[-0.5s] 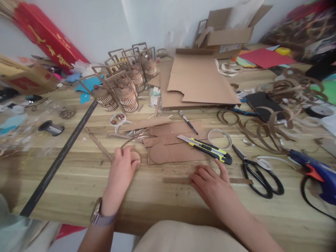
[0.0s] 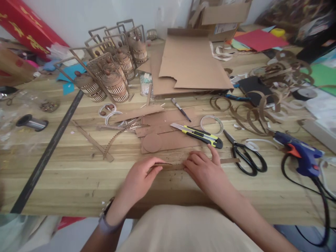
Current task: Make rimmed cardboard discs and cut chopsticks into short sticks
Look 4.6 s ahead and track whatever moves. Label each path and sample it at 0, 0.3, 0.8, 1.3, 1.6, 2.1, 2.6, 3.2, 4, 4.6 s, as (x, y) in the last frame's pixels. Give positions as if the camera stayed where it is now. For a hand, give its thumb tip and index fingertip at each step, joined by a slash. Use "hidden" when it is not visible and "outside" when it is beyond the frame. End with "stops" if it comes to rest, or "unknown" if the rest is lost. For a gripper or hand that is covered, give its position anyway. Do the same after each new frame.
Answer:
smaller cardboard disc: (160, 165) (163, 164) (165, 165) (167, 167) (167, 166) (164, 165) (169, 167) (175, 167) (176, 166) (177, 165)
corrugated cardboard strip: (180, 167) (180, 167) (180, 167) (181, 166) (181, 167) (180, 167) (181, 167) (179, 165) (211, 159) (199, 158)
left hand: (159, 166)/(164, 165) (162, 166)/(167, 165) (163, 167)/(169, 166) (164, 169)/(171, 168) (164, 168)/(171, 168) (159, 166)/(163, 167) (162, 169)/(167, 171) (161, 171)/(170, 174) (168, 170)/(176, 172) (164, 167)/(169, 173)
right hand: (189, 161)/(187, 167) (189, 162)/(187, 168) (189, 161)/(187, 167) (190, 161)/(186, 167) (189, 161)/(187, 167) (188, 162)/(187, 167) (188, 162)/(188, 168) (189, 161)/(187, 168) (193, 185)/(177, 182) (197, 172)/(193, 169)

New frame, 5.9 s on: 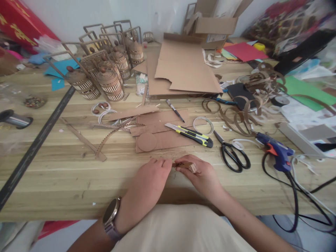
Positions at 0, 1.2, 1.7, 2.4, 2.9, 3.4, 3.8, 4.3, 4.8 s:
smaller cardboard disc: (175, 165) (177, 166) (184, 165) (186, 171) (186, 176) (178, 163) (172, 164) (165, 161) (165, 168)
corrugated cardboard strip: (188, 166) (195, 167) (201, 171) (202, 176) (203, 177) (198, 168) (190, 170) (184, 168) (185, 172)
left hand: (160, 169)/(168, 171) (168, 165)/(167, 171) (167, 164)/(169, 160) (172, 171)/(164, 177) (172, 179)/(162, 181) (179, 165)/(175, 160) (170, 160)/(165, 163) (171, 158)/(168, 154) (170, 166)/(166, 163)
right hand: (180, 165)/(175, 165) (182, 171)/(181, 158) (184, 164)/(184, 163) (183, 169)/(187, 172) (183, 174)/(184, 173) (179, 163)/(180, 165) (201, 158)/(194, 153) (197, 161)/(194, 154) (199, 161)/(198, 160)

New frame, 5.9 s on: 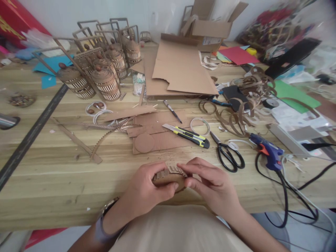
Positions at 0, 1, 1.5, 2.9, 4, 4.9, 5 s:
smaller cardboard disc: (170, 181) (171, 192) (171, 197) (172, 177) (170, 173) (174, 180) (173, 179)
corrugated cardboard strip: (173, 170) (171, 185) (171, 190) (174, 198) (172, 196) (175, 204) (174, 203)
left hand: (172, 184)/(164, 185) (175, 191)/(167, 194) (175, 200)/(169, 200) (191, 202)/(171, 156) (188, 202)/(165, 146) (188, 205)/(172, 153) (189, 205)/(170, 153)
right hand: (184, 181)/(177, 165) (182, 184)/(177, 183) (181, 188)/(174, 190) (187, 188)/(183, 154) (188, 168)/(182, 168) stops

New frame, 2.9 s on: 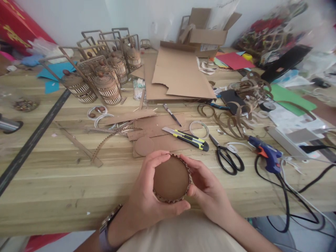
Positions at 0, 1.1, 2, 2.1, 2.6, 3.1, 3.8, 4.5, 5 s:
smaller cardboard disc: (172, 179) (170, 176) (173, 183) (172, 181) (172, 178) (172, 179) (170, 176) (166, 177) (165, 173)
corrugated cardboard strip: (174, 200) (172, 198) (174, 207) (174, 205) (174, 200) (174, 201) (172, 197) (169, 195) (168, 190)
left hand: (190, 205)/(171, 158) (188, 205)/(165, 149) (188, 208)/(171, 156) (188, 207)/(169, 155) (189, 201)/(167, 153) (190, 207)/(166, 154) (185, 213)/(162, 148) (172, 174)/(162, 154) (169, 166)/(163, 159)
right hand: (186, 190)/(182, 157) (187, 170)/(181, 170) (187, 170)/(182, 170) (187, 169)/(182, 170) (186, 168)/(182, 173) (186, 171)/(186, 181) (186, 165)/(185, 173) (183, 172)/(181, 178) (172, 171)/(175, 175)

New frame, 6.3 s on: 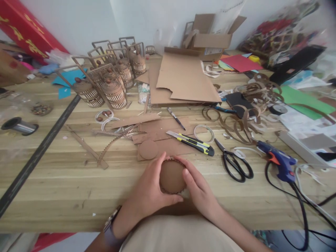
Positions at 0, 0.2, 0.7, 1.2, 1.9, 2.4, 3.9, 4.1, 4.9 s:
larger cardboard disc: (149, 149) (149, 149) (149, 149) (169, 167) (174, 171) (168, 155) stops
smaller cardboard disc: (172, 176) (156, 169) (143, 157) (133, 146) stops
corrugated cardboard strip: (173, 193) (157, 184) (144, 168) (133, 156) stops
corrugated cardboard strip: (111, 141) (111, 141) (111, 141) (111, 141) (111, 141) (111, 141) (196, 177) (202, 203) (183, 178)
thin white tape roll: (204, 134) (204, 134) (204, 134) (204, 134) (207, 130) (192, 147) (236, 153) (234, 156) (219, 177)
left hand: (181, 199)/(168, 154) (158, 181)/(151, 152) (150, 158)/(146, 143) (166, 174)/(167, 162) (170, 185)/(173, 176) (174, 165)/(178, 160) (164, 176)/(168, 182) (177, 194)/(184, 188) (170, 182)/(173, 182)
right hand: (183, 168)/(173, 158) (177, 171)/(171, 157) (176, 179)/(170, 166) (183, 177)/(177, 168) (215, 136)/(211, 137) (199, 159)/(198, 160) (240, 159)/(240, 159) (239, 162)/(239, 161) unknown

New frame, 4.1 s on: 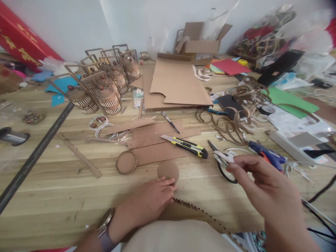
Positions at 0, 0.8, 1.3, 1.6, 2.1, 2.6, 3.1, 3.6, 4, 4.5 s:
corrugated cardboard strip: (197, 208) (178, 182) (177, 183) (171, 183) (158, 185) (150, 183) stops
thin white tape roll: (224, 158) (212, 180) (204, 193) (204, 190) (182, 195) (173, 193) stops
left hand: (173, 199)/(180, 193) (166, 187)/(169, 187) (173, 188)/(173, 188) (159, 189)/(160, 191) (147, 190)/(153, 185) (143, 192)/(150, 181) (146, 191)/(152, 185) (148, 190)/(153, 194) (147, 192)/(151, 195) (151, 192)/(155, 192)

